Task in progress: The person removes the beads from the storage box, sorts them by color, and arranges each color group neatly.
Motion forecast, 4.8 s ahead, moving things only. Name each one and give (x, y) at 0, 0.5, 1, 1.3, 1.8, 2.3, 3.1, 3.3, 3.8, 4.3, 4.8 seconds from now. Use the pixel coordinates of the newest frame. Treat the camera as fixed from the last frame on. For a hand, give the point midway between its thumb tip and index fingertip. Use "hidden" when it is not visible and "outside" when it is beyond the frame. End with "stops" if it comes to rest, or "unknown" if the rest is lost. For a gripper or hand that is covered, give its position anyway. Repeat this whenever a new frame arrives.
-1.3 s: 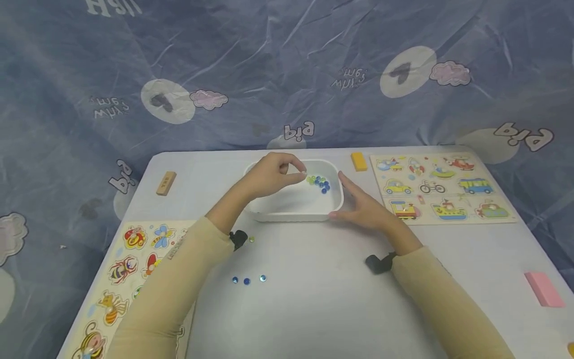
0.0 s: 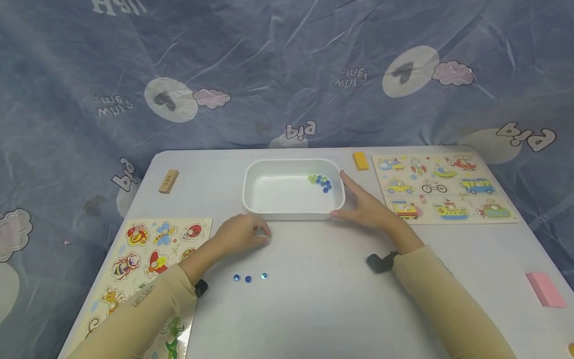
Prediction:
blue glass bead: (325, 189) (325, 189) (325, 189) (325, 189) (325, 189) (325, 189) hidden hidden hidden (329, 182) (299, 217)
left hand: (275, 240) (274, 239) (272, 241) (273, 235) (297, 196) (330, 185) (332, 191) (333, 192) (333, 192) (334, 182) (307, 222)

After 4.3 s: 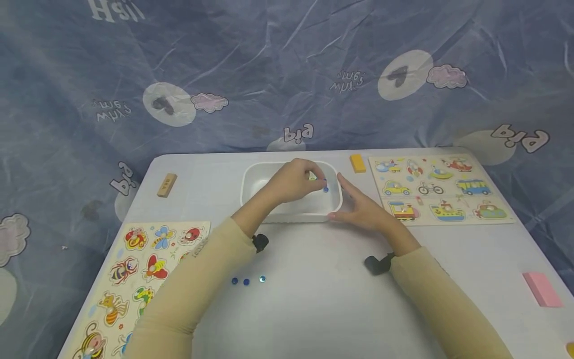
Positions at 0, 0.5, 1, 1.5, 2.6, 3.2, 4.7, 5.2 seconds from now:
blue glass bead: (326, 183) (296, 219) (280, 264) (277, 274) stops
left hand: (331, 184) (304, 224) (287, 268) (283, 277) (292, 231) (319, 183) (334, 190) (328, 177)

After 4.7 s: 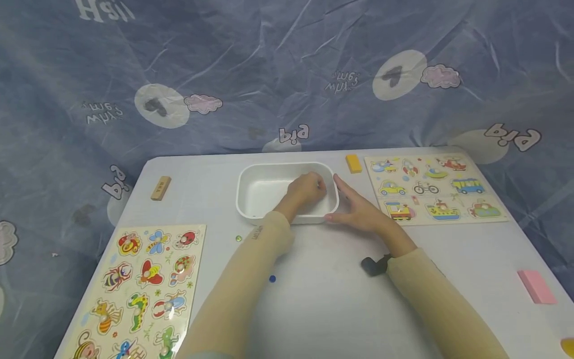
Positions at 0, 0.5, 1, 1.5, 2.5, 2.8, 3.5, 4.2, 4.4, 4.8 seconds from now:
blue glass bead: hidden (318, 178) (301, 212) (290, 259) (288, 276) stops
left hand: (330, 191) (325, 178) (309, 214) (296, 262) (294, 274) (290, 246) (273, 202) (277, 216) (279, 216) (287, 209)

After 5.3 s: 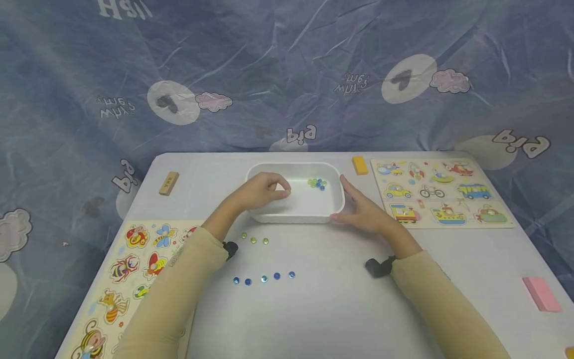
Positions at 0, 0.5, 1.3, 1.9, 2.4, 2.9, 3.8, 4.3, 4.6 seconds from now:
green glass bead: (289, 192) (285, 214) (284, 239) stops
left hand: (295, 193) (290, 217) (293, 242) (291, 242) (288, 225) (289, 196) (308, 181) (316, 180) (316, 181)

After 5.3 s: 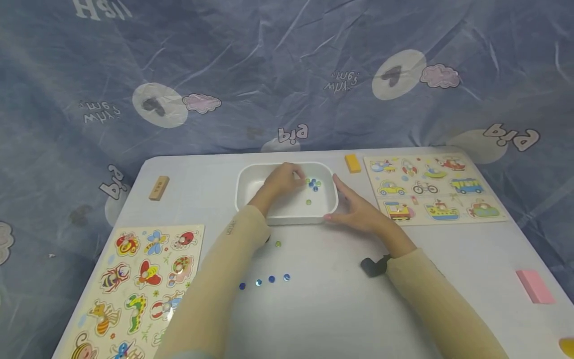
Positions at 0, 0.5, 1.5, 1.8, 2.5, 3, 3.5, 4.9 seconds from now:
green glass bead: (304, 181) (304, 185) (296, 240) stops
green glass bead: hidden hidden hidden hidden (287, 213) (287, 213) (287, 213) (292, 194)
left hand: (311, 180) (311, 187) (304, 242) (304, 245) (301, 246) (287, 206) (291, 207) (300, 194)

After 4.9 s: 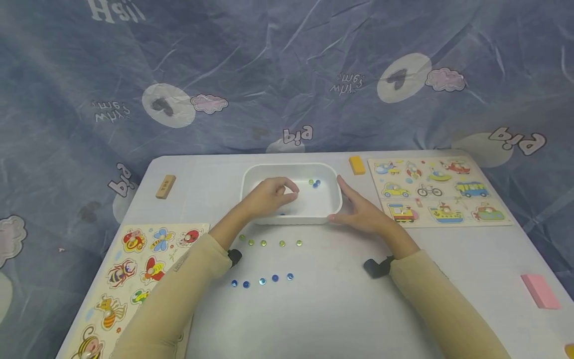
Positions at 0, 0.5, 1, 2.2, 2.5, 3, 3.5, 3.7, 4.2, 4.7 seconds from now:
green glass bead: (297, 193) (310, 230) (317, 241) stops
blue glass bead: hidden hidden hidden hidden hidden hidden hidden hidden (301, 213) (305, 193)
left hand: (304, 194) (317, 232) (326, 243) (322, 250) (309, 220) (295, 206) (296, 215) (298, 216) (308, 214) (313, 195)

